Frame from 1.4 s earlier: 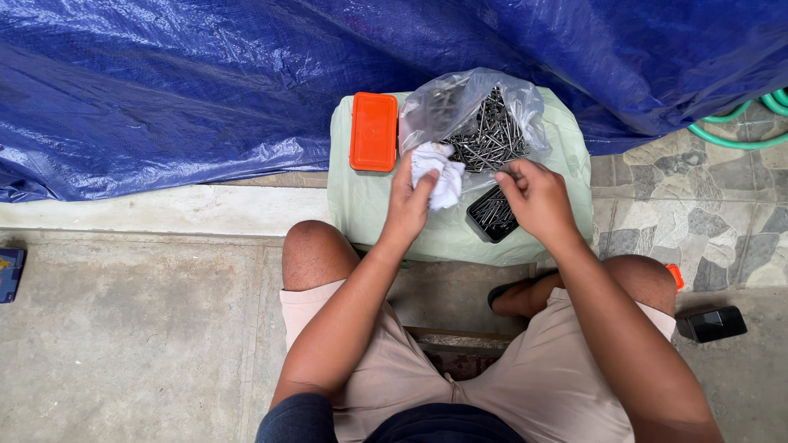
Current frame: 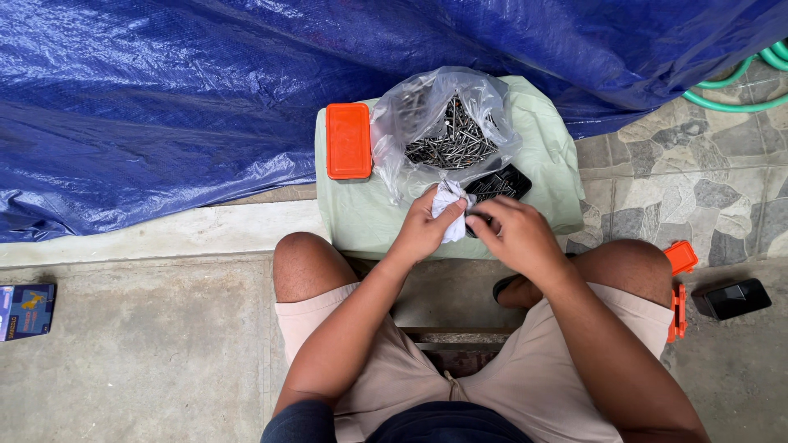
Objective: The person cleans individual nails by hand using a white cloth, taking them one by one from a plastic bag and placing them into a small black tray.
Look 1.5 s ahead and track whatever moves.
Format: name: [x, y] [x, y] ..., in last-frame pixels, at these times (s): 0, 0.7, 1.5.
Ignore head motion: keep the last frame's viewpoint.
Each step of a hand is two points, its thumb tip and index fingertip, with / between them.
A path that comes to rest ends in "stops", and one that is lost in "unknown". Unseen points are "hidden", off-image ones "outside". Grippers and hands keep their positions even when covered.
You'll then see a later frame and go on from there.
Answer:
white cloth: [451, 208] [454, 209] [427, 189]
left hand: [467, 204]/[461, 208] [451, 184]/[457, 204] [421, 170]/[428, 182]
right hand: [474, 219]/[473, 214] [517, 179]/[516, 181] [512, 194]/[510, 194]

